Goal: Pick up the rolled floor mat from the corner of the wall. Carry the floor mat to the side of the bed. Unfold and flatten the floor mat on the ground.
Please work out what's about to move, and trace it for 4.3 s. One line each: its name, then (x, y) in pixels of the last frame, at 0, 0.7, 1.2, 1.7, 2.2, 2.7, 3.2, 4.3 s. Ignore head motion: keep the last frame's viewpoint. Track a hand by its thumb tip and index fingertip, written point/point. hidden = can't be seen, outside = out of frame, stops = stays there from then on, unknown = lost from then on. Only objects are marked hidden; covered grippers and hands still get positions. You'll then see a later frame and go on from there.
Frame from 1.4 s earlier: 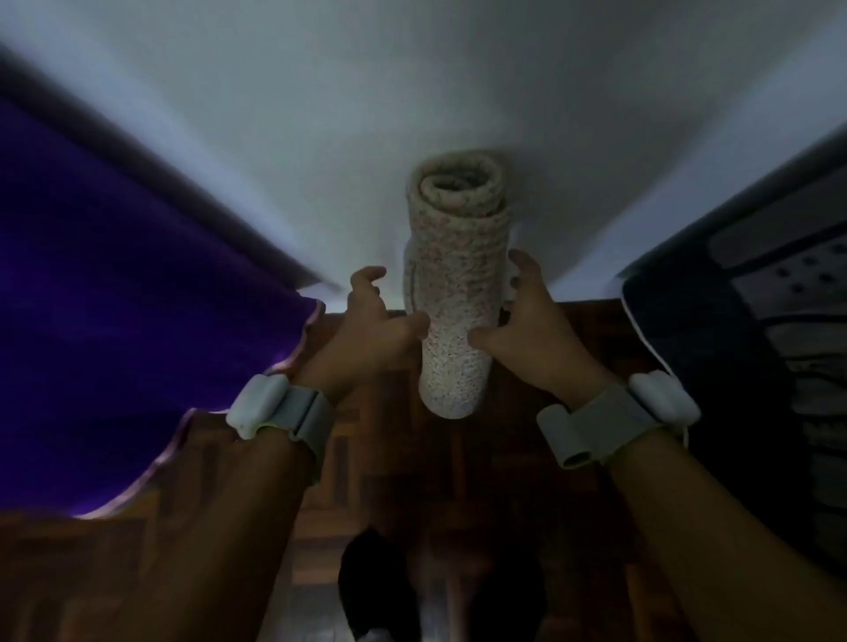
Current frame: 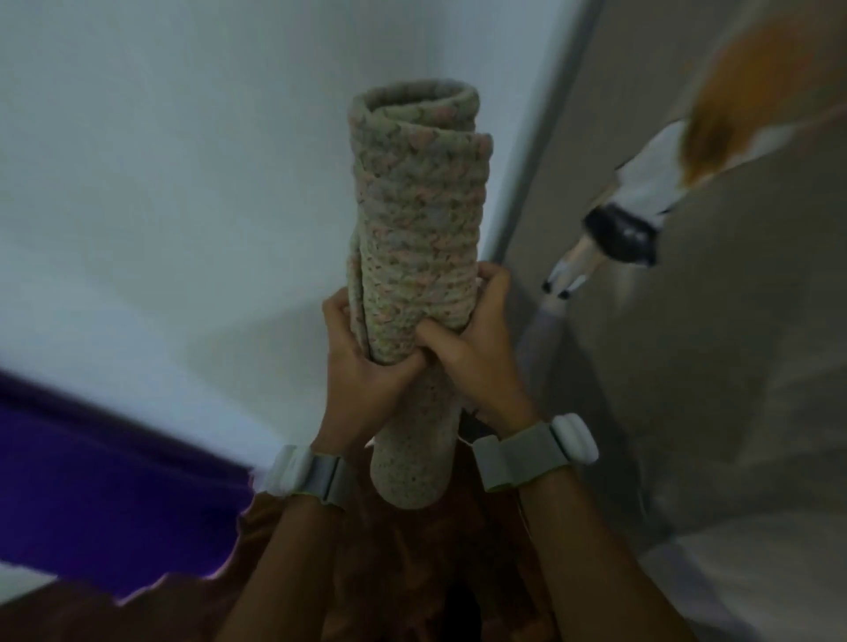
pastel braided floor mat: (416, 304) outside hidden hidden hidden hidden hidden hidden

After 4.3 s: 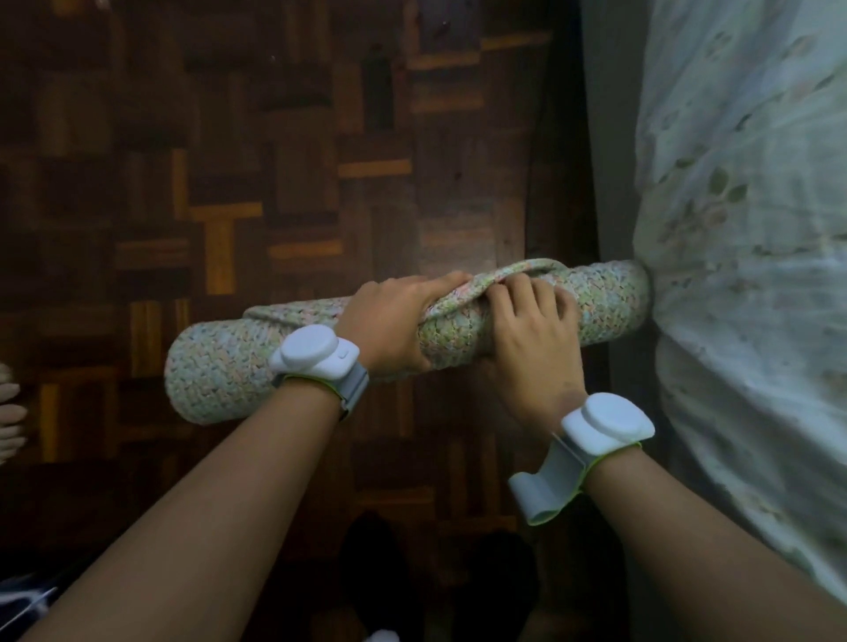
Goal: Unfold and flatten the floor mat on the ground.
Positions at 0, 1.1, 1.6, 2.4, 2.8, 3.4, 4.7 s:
pastel braided floor mat: (430, 331) (428, 331) (428, 349) (421, 374) (424, 401) (425, 455) (430, 541)
left hand: (435, 357)/(464, 260) (406, 392)/(404, 324) (394, 439)/(402, 375) (386, 484)/(381, 426) (386, 517)/(381, 464) (391, 595)/(386, 548) outside
right hand: (491, 352)/(496, 299) (485, 381)/(475, 325) (492, 424)/(481, 367) (492, 478)/(488, 423) (498, 524)/(490, 459) (499, 609)/(492, 538) outside

